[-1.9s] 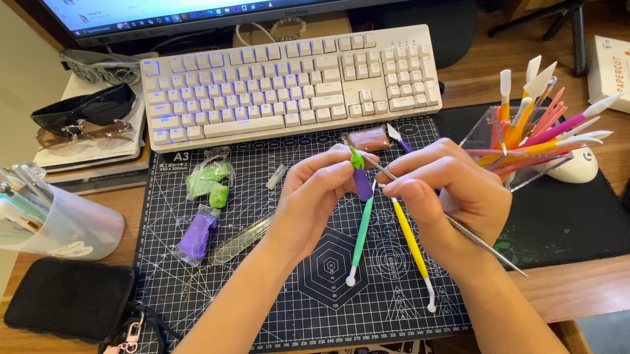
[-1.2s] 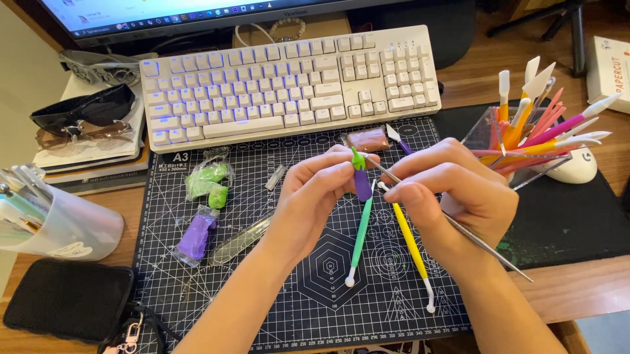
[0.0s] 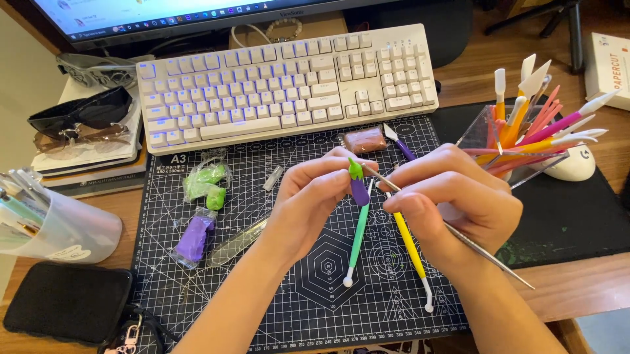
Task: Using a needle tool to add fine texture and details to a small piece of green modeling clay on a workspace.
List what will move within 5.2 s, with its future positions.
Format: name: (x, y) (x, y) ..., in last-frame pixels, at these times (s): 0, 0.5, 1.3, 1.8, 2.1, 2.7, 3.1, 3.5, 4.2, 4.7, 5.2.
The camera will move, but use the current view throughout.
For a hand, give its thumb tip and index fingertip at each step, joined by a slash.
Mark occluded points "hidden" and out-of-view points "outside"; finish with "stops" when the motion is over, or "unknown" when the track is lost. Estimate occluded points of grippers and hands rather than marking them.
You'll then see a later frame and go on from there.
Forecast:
metal needle sculpting tool: (448, 226) (444, 227) (440, 223) stops
left hand: (348, 176)/(373, 167) (347, 173)/(362, 162) (348, 171)/(361, 159) (349, 170)/(360, 158) (348, 170)/(359, 157) (350, 171)/(359, 157) (349, 171)/(359, 157) stops
right hand: (402, 193)/(390, 205) (400, 196)/(387, 205) (393, 191)/(383, 204) stops

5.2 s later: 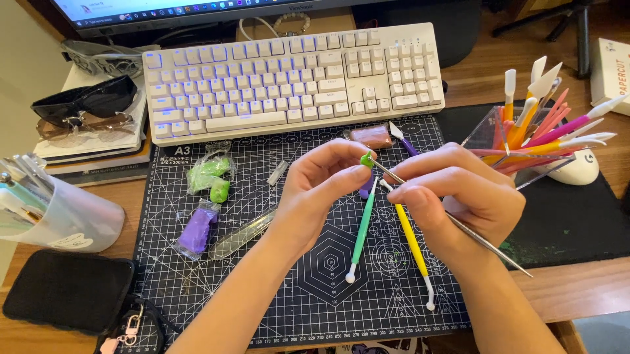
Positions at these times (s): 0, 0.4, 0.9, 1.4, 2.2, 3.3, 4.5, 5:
left hand: (368, 173)/(369, 158) (367, 173)/(369, 158) (367, 172)/(370, 158) (368, 172)/(371, 158) (368, 172)/(371, 158) (365, 171)/(369, 156) (359, 164)/(369, 154) (356, 162)/(371, 152)

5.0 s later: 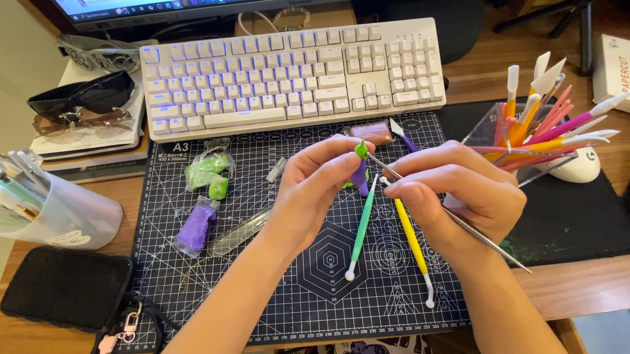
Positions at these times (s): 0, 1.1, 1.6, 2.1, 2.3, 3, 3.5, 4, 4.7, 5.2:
metal needle sculpting tool: (448, 212) (447, 179) (418, 184) (445, 221) (437, 218) (433, 218) (434, 222) (430, 221) (436, 212) (414, 185)
right hand: (402, 182)/(394, 191) (402, 153)/(394, 151) (365, 174)/(376, 162) (411, 192)/(422, 189) (404, 192)/(411, 192) (399, 194)/(404, 197) (396, 196)/(398, 201) (393, 197)/(395, 203) (403, 181)/(402, 188) (364, 172)/(371, 165)

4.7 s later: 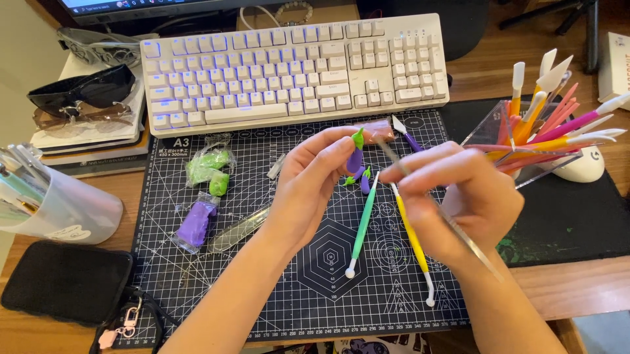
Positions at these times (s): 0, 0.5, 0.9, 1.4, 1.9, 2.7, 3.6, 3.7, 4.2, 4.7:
purple clay eggplant with green stem: (356, 152) (372, 156) (367, 156) (366, 156) (365, 156) (362, 155) (355, 144) (345, 137) (332, 132) (317, 122)
metal needle sculpting tool: (438, 208) (416, 182) (438, 189) (438, 219) (443, 217) (432, 217) (455, 226) (439, 211) outside (280, 269)
left hand: (352, 144)/(371, 134) (361, 158)/(371, 141) (362, 153)/(377, 140) (361, 153)/(376, 141) (359, 151)/(377, 142) (358, 149)/(377, 141) (350, 141)/(368, 129) (338, 133)/(357, 121) (322, 128)/(337, 120) (296, 131)/(310, 120)
right hand: (405, 177)/(404, 184) (366, 168)/(372, 161) (394, 168)/(394, 168) (398, 187)/(389, 213) (402, 188)/(391, 211) (392, 188)/(382, 210) (411, 182)/(398, 190) (406, 183)/(389, 184) outside/(121, 288) (229, 235)/(242, 194)

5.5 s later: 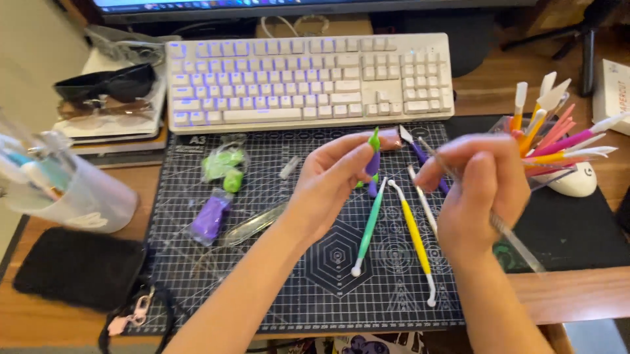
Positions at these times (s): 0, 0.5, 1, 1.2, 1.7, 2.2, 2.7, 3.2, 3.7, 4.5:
purple clay eggplant with green stem: (374, 153) (396, 179) (396, 179) (397, 180) (396, 180) stops
metal needle sculpting tool: (480, 206) (463, 241) (461, 240) (461, 242) (463, 241) (464, 243) (463, 239) (460, 242) (463, 238) (459, 235)
left hand: (372, 153)/(388, 141) (391, 182)/(397, 167) (391, 182)/(399, 168) (393, 183)/(400, 169) (393, 181)/(401, 169) (392, 180)/(400, 169) stops
right hand: (469, 150)/(445, 160) (421, 202)/(444, 209) (414, 199)/(438, 209) (413, 202)/(438, 209) (413, 202)/(436, 210) (414, 202)/(435, 211) (413, 200)/(435, 209) (412, 201)/(432, 212) (413, 201)/(436, 210) (409, 198)/(431, 208)

